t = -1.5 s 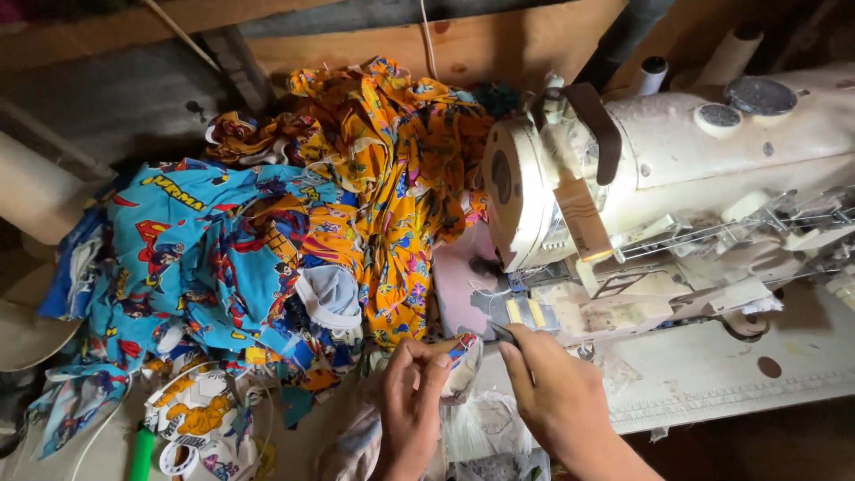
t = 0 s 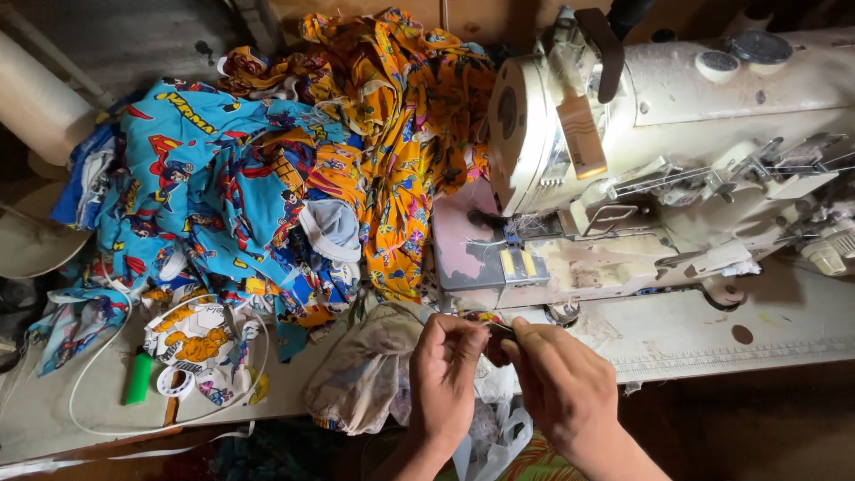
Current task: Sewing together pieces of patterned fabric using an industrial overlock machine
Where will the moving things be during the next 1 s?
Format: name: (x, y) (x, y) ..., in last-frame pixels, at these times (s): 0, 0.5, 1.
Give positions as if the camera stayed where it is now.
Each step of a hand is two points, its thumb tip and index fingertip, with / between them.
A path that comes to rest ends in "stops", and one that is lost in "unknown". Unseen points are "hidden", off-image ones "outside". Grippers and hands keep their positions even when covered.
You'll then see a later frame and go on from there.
small dark thread snips: (502, 331) (567, 328) (518, 335)
right hand: (505, 348)/(513, 327) (537, 333)/(531, 348) (516, 347)/(533, 338)

